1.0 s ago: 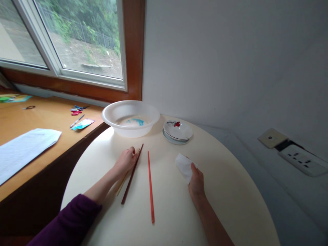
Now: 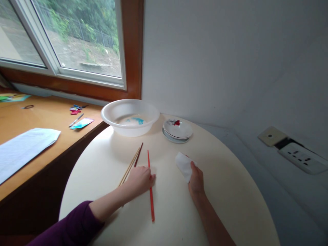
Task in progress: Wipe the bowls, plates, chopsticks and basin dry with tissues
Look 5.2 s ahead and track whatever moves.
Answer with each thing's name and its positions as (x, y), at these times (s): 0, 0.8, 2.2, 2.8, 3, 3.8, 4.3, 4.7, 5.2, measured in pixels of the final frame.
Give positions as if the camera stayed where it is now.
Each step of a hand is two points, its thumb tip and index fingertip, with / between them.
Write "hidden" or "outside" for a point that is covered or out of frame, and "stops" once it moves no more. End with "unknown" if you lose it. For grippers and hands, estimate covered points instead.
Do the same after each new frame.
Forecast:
red chopstick: (151, 184) (153, 170) (165, 172) (177, 176) (176, 181) (182, 182) stops
white tissue: (183, 165) (183, 168) (170, 171) (169, 185) (171, 187) (197, 178) (198, 177) (198, 178) (197, 175)
left hand: (154, 174)/(147, 180) (153, 169)/(152, 174) (160, 179)/(157, 175) (165, 192)/(161, 182) (168, 196)/(164, 187) (169, 194)/(164, 191) (170, 196)/(165, 196) (172, 197)/(166, 199) (170, 195)/(166, 202)
right hand: (190, 161)/(185, 158) (190, 163)/(186, 160) (176, 168)/(169, 164) (172, 169)/(176, 183) (173, 168)/(178, 184) (199, 159)/(205, 174) stops

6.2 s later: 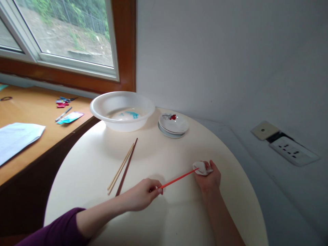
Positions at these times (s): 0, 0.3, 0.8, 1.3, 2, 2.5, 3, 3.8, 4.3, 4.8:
red chopstick: (173, 181) (170, 175) (167, 181) (171, 177) (158, 201) (158, 200) (152, 186) (144, 172) (132, 162) (127, 165)
white tissue: (202, 168) (186, 163) (176, 181) (172, 186) (162, 204) (162, 202) (159, 198) (155, 195) (154, 195) (155, 199)
left hand: (162, 189)/(162, 197) (162, 183)/(163, 190) (163, 187)/(161, 195) (167, 186)/(163, 183) (155, 166)/(160, 166) (154, 163)/(153, 172) (144, 149)/(143, 155) (140, 146)/(137, 158) (133, 141)/(123, 153) (136, 155)/(121, 171)
right hand: (208, 158)/(210, 167) (196, 157)/(190, 152) (180, 157)/(183, 170) (172, 160)/(178, 174) (147, 187)/(158, 194) (144, 184)/(156, 192) (140, 186)/(152, 191) (137, 183)/(150, 192) (143, 172)/(144, 188) (148, 167)/(151, 187)

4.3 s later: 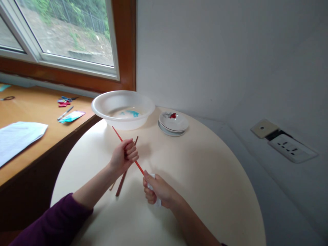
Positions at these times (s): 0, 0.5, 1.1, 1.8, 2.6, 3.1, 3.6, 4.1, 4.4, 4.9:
red chopstick: (133, 159) (128, 161) (133, 159) (137, 159) (184, 147) (199, 158) (197, 161) stops
white tissue: (155, 191) (155, 194) (148, 183) (154, 177) (187, 166) (199, 162) stops
left hand: (133, 139)/(124, 150) (137, 150)/(122, 166) (132, 140)/(123, 149) (133, 139)/(128, 146) (138, 143)/(143, 147) (138, 155)/(133, 160) (136, 159)/(131, 161) (136, 158)/(130, 162) stops
right hand: (144, 168)/(145, 184) (149, 164)/(152, 183) (142, 172)/(145, 187) (144, 173)/(147, 180) (181, 158)/(181, 167) (197, 160)/(196, 166) (197, 163)/(196, 167) (197, 162)/(196, 166) (197, 162)/(196, 167) (195, 160)/(196, 166)

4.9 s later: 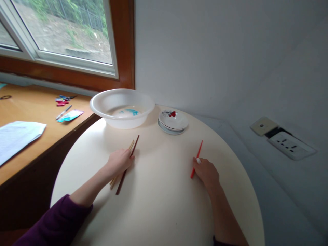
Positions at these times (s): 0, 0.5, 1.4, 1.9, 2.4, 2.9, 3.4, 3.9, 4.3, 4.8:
dark brown chopstick: (128, 165) (133, 156) (141, 155) (156, 178) (172, 176) (172, 173) (176, 171) (176, 172) (175, 174) (176, 175)
white tissue: (198, 161) (194, 160) (161, 175) (165, 170) (185, 168) (167, 180) (169, 178) (173, 175) (187, 169) (198, 167)
left hand: (133, 155)/(129, 161) (136, 151)/(134, 157) (146, 148)/(142, 157) (160, 176)/(157, 177) (168, 182)/(156, 190) (168, 182)/(158, 187) (169, 177)/(159, 184) (170, 176)/(159, 185) (167, 177)/(156, 187) (168, 179)/(156, 188)
right hand: (195, 158)/(196, 164) (188, 153)/(189, 160) (168, 157)/(163, 157) (171, 154)/(166, 156) (191, 150)/(194, 164) (168, 157)/(175, 170) (171, 153)/(178, 167) (175, 151)/(183, 165) (190, 149)/(198, 162) (200, 149)/(208, 162)

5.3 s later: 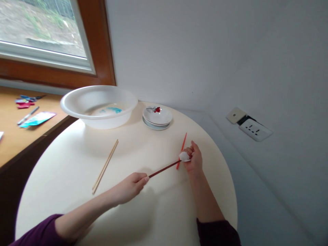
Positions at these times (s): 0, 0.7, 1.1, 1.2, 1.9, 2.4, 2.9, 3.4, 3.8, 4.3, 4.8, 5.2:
dark brown chopstick: (159, 171) (151, 159) (134, 154) (129, 154) (131, 167) (138, 173) (143, 176) (149, 175) (152, 174) (153, 177) (153, 178) (148, 179)
white tissue: (184, 156) (182, 159) (165, 163) (161, 165) (157, 162) (151, 161) (154, 165) (160, 163) (163, 162) (176, 156) (180, 153) (177, 157)
left hand: (153, 177)/(142, 188) (139, 158)/(129, 168) (128, 148)/(127, 157) (132, 151)/(130, 158) (138, 158)/(135, 169) (146, 169)/(144, 178) (151, 176)/(143, 181) (152, 178)/(143, 187) (154, 176)/(143, 186) (156, 180)/(144, 189) (156, 182)/(143, 190) (153, 182)/(140, 190)
right hand: (191, 140)/(195, 153) (190, 139)/(190, 153) (171, 144)/(157, 150) (165, 147)/(151, 156) (168, 146)/(151, 150) (165, 145)/(148, 150) (146, 163)/(149, 166) (148, 156)/(160, 170) (153, 153)/(165, 169) (169, 145)/(176, 160) (178, 144)/(174, 148) (175, 144)/(173, 156)

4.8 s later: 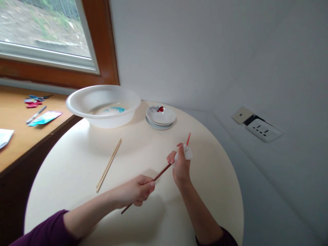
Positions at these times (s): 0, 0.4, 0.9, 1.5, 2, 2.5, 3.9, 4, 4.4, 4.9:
dark brown chopstick: (156, 178) (152, 179) (141, 160) (142, 160) (144, 167) (137, 168) (204, 147) (199, 144) (194, 151) (191, 153)
white tissue: (183, 154) (180, 157) (169, 154) (154, 170) (157, 170) (149, 170) (142, 186) stops
left hand: (160, 182)/(147, 190) (156, 182)/(143, 190) (144, 161)/(136, 172) (146, 162)/(146, 170) (146, 169)/(148, 178) (145, 161)/(146, 170) (151, 170)/(137, 182) stops
right hand: (182, 144)/(178, 148) (179, 144)/(177, 156) (174, 144)/(170, 144) (158, 151)/(150, 161) (151, 158)/(151, 164) (153, 155)/(152, 159) (198, 142)/(197, 139) (195, 145)/(193, 142) (197, 155)/(189, 144) (195, 156)/(188, 144)

